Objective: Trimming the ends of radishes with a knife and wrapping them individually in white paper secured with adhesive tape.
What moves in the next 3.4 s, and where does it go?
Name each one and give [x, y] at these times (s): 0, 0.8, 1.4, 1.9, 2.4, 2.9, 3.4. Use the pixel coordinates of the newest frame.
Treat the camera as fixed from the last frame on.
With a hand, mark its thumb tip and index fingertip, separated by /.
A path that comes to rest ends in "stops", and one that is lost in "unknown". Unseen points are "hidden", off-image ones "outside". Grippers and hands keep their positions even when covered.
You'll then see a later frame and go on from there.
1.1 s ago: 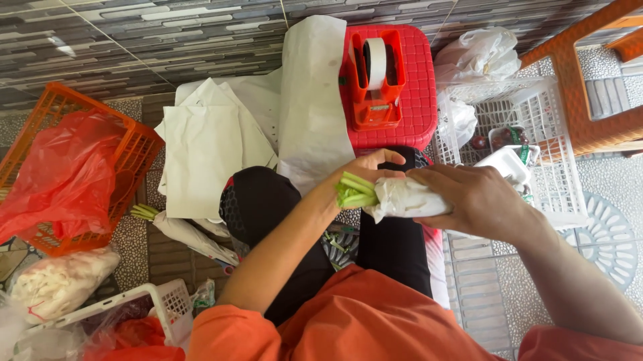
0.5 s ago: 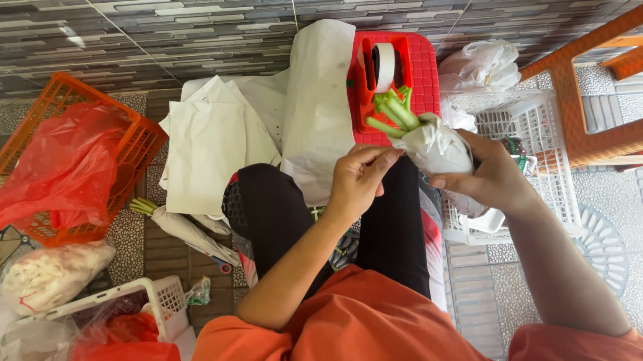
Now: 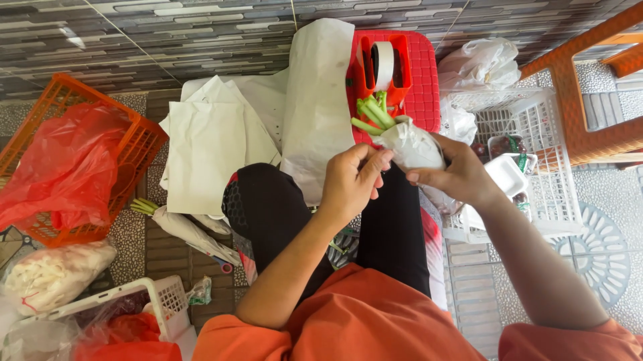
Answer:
radish wrapped in white paper: [417, 155] [317, 166] [212, 202] [213, 241] [179, 261] [161, 253] [104, 333]
red plastic bag with produce: [126, 343] [126, 343] [126, 343] [126, 343] [126, 343] [126, 343] outside
left hand: [387, 152]/[385, 169] [329, 163]/[336, 146] [269, 218]/[259, 201] [263, 236]/[251, 228] [205, 249]/[194, 264] [190, 242]/[169, 262] outside
right hand: [407, 181]/[410, 152] [325, 176]/[331, 154] [264, 162]/[243, 167] [228, 219]/[229, 212] [245, 221]/[236, 206] [252, 223]/[236, 210] outside/[161, 360]

